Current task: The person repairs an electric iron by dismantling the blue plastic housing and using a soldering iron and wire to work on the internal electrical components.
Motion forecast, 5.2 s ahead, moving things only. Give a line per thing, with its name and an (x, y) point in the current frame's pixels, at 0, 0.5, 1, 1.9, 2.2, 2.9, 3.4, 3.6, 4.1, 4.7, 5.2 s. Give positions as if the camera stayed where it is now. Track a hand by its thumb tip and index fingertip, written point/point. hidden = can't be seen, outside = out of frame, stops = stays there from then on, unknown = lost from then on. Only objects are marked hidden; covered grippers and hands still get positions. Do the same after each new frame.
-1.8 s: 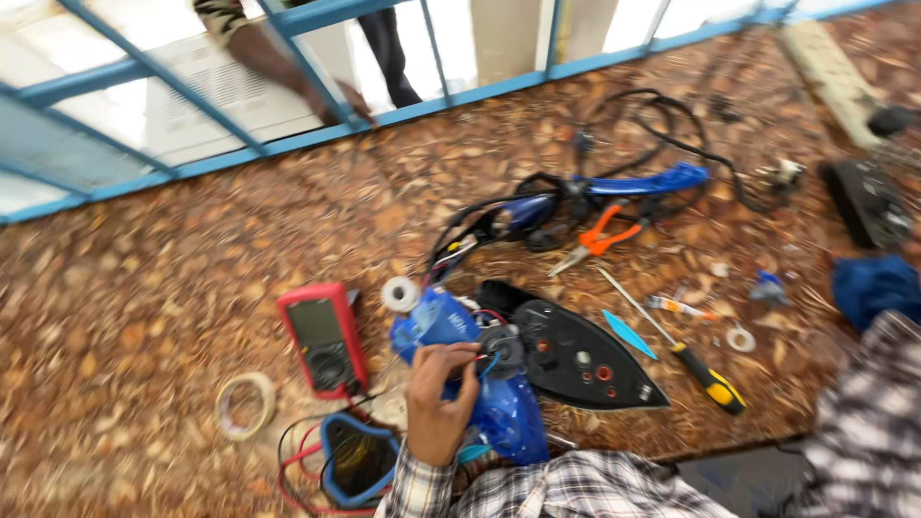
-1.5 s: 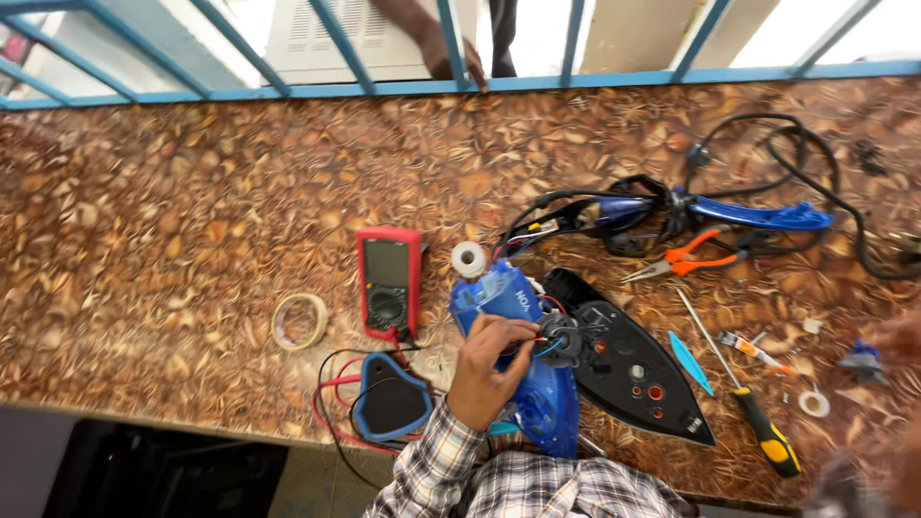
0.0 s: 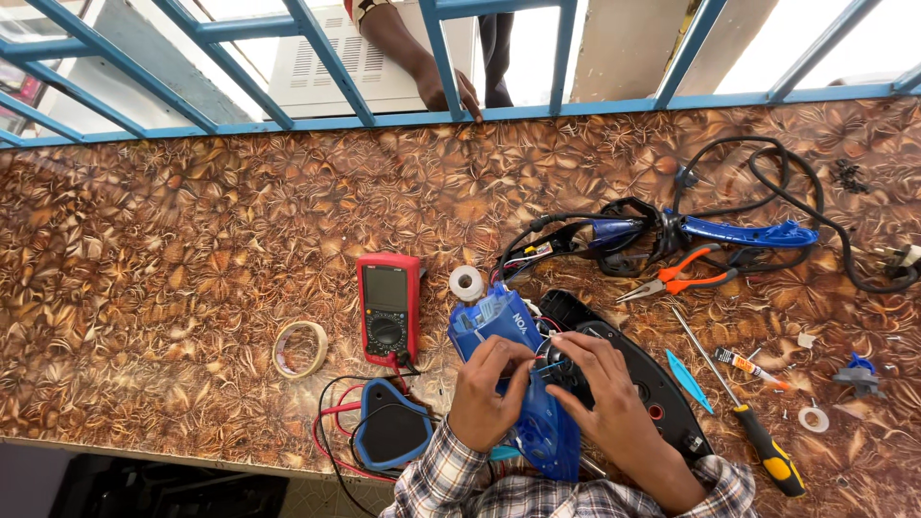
round black dial with wires: (561, 361) (562, 367) (568, 366) (579, 358) (576, 359) (577, 360) (581, 357) (579, 357) (573, 361) (575, 359) (574, 354)
left hand: (529, 357)/(533, 356) (534, 351)/(536, 352) (531, 354)/(535, 355) (558, 366)/(566, 356) (546, 366)/(550, 356) (541, 366)/(542, 354) (560, 370)/(563, 374) (555, 371)/(557, 376) (546, 374)/(549, 377) (550, 373)/(554, 374) (548, 365)/(549, 367)
right hand: (547, 392)/(551, 338) (569, 398)/(566, 386) (570, 405)/(568, 389) (578, 401)/(570, 382) (579, 400)/(571, 381) (578, 401)/(569, 381) (580, 401)/(572, 381) (580, 404)/(571, 378) (783, 373)/(782, 357) outside unknown

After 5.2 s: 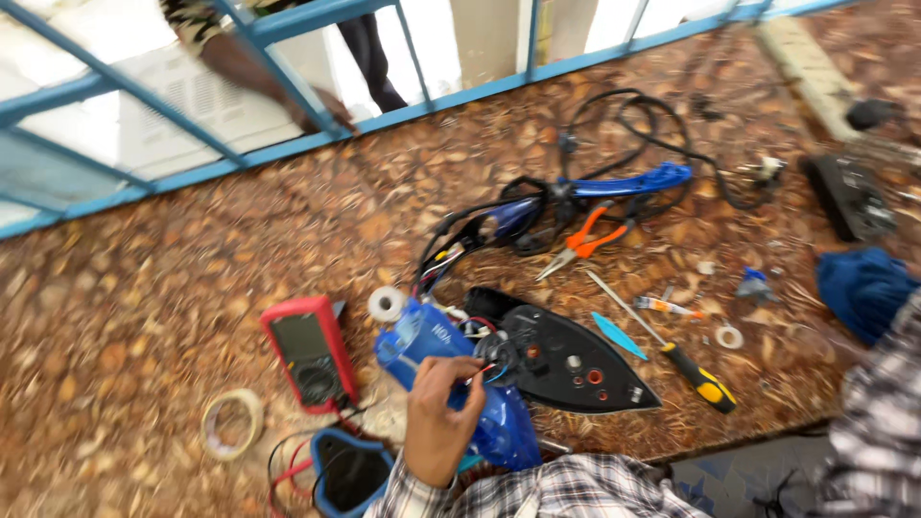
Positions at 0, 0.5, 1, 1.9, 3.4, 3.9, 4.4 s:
soldering iron: (836, 257) (713, 313) (588, 390) (591, 376) (591, 368) (591, 367) (612, 353)

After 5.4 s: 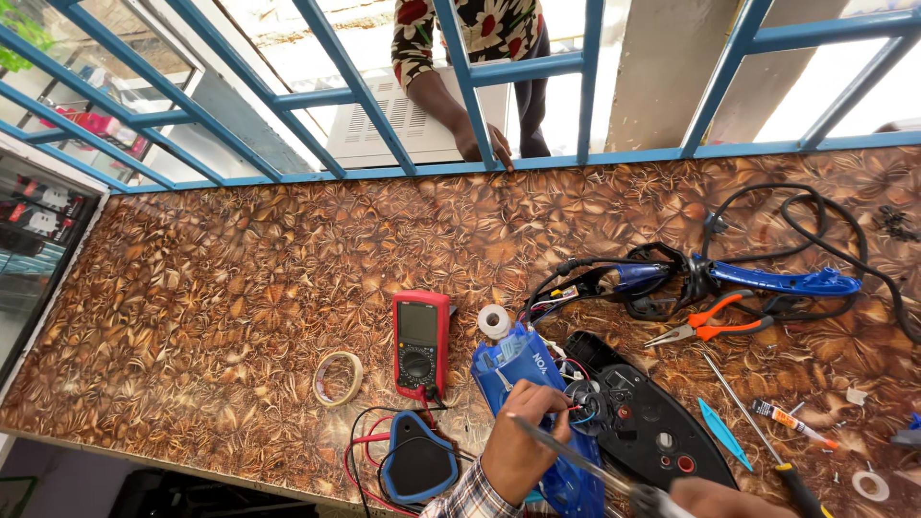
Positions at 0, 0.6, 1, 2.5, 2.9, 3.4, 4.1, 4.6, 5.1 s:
soldering iron: (640, 495) (625, 469) (632, 472) (781, 403) (782, 401) (775, 397) (779, 401) (777, 401) (772, 398)
right hand: outside outside/(659, 493) (714, 469)/(683, 476) (785, 444)/(792, 409) (787, 443)/(795, 406) (779, 439)/(784, 402) (781, 446)/(790, 413) (781, 446)/(787, 413) (776, 441)/(781, 410)

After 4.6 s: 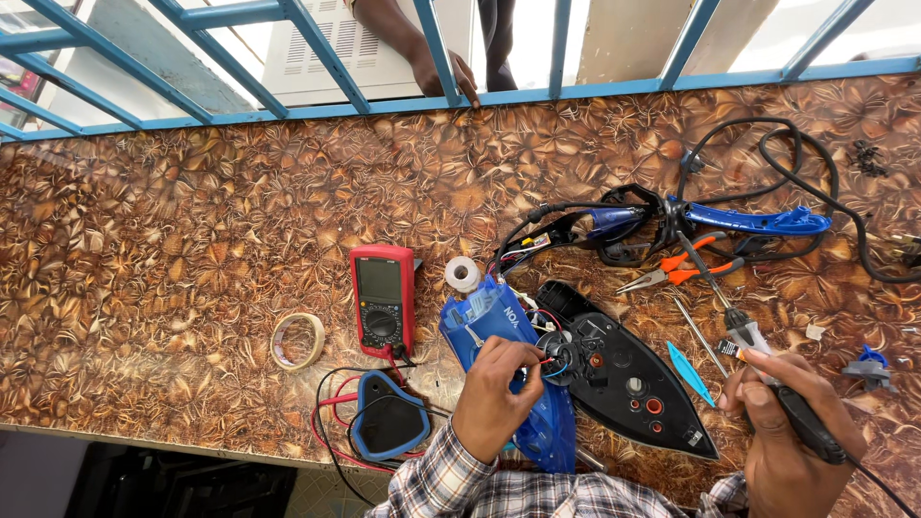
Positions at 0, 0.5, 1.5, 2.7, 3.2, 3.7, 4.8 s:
soldering iron: (754, 347) (749, 344) (744, 343) outside hidden hidden hidden
left hand: (537, 368)/(538, 373) (537, 367)/(537, 373) (536, 369)/(534, 376) (521, 366)/(530, 353) (492, 368)/(495, 348) (463, 373)/(460, 354) (481, 369)/(470, 343)
right hand: (756, 392)/(762, 358) (751, 387)/(758, 355) (750, 387)/(754, 355) outside unknown

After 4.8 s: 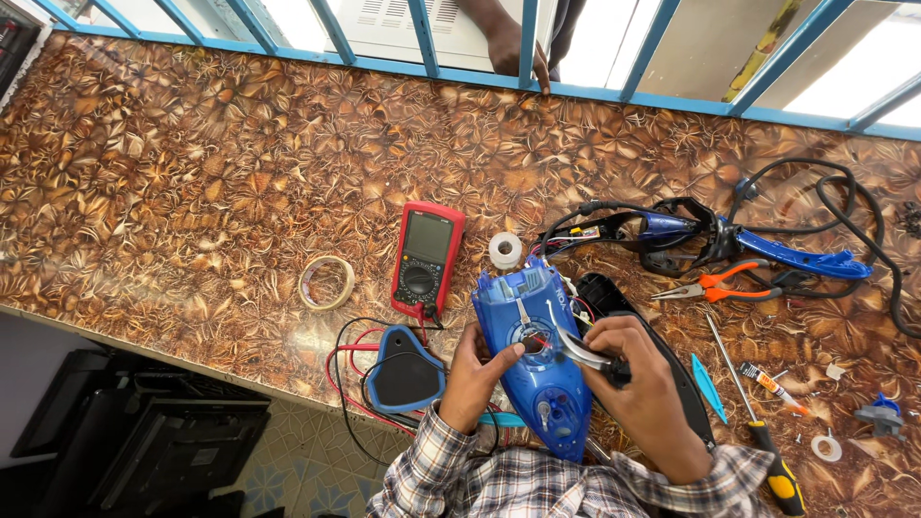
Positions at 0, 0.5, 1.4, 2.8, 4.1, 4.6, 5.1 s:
round black dial with wires: (593, 358) (593, 350) (616, 366) (622, 361) stops
roll of masking tape: (327, 282) (327, 282) (327, 282) (327, 282) (393, 277) (583, 341) (598, 349)
left hand: (520, 345)/(505, 321) (511, 347)/(503, 312) (525, 334)/(513, 300) (502, 311)/(502, 292) (399, 308)/(395, 298) (614, 397)/(609, 385) (635, 408)/(628, 394)
right hand: (577, 371)/(590, 351) (576, 356)/(598, 349) (626, 392)/(642, 365) (830, 457)/(828, 457) (704, 405)/(700, 396) (623, 396)/(637, 371) (638, 396)/(646, 399)

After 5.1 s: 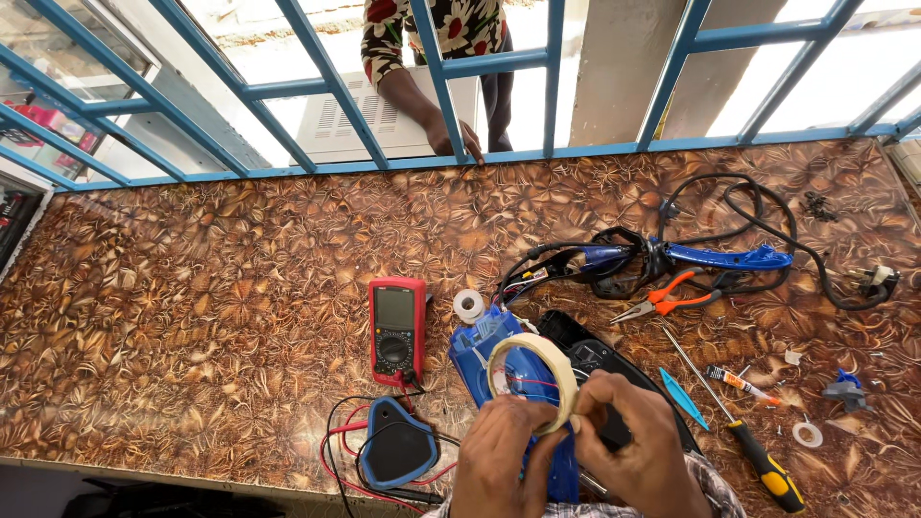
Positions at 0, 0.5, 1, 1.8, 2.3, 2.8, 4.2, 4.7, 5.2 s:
roll of masking tape: (531, 383) (527, 375) (521, 384) (507, 376) (362, 359) (340, 377) stops
strip of masking tape: hidden hidden (571, 390) (599, 377) (613, 371) (612, 382) (561, 385) (559, 392) hidden
left hand: (563, 429)/(557, 417) (553, 415)/(547, 392) (553, 411)/(559, 382) (544, 421)/(547, 394) (395, 384)/(387, 380) (372, 385)/(359, 371) (550, 395)/(544, 395) (544, 390)/(543, 395) (537, 387)/(541, 387)
right hand: (577, 419)/(582, 420) (559, 409)/(564, 373) (601, 387)/(598, 383) (553, 413)/(560, 414) (617, 373)/(612, 370) (611, 388)/(610, 341) (552, 394)/(548, 370) (560, 400)/(570, 394) (544, 393)/(551, 384)

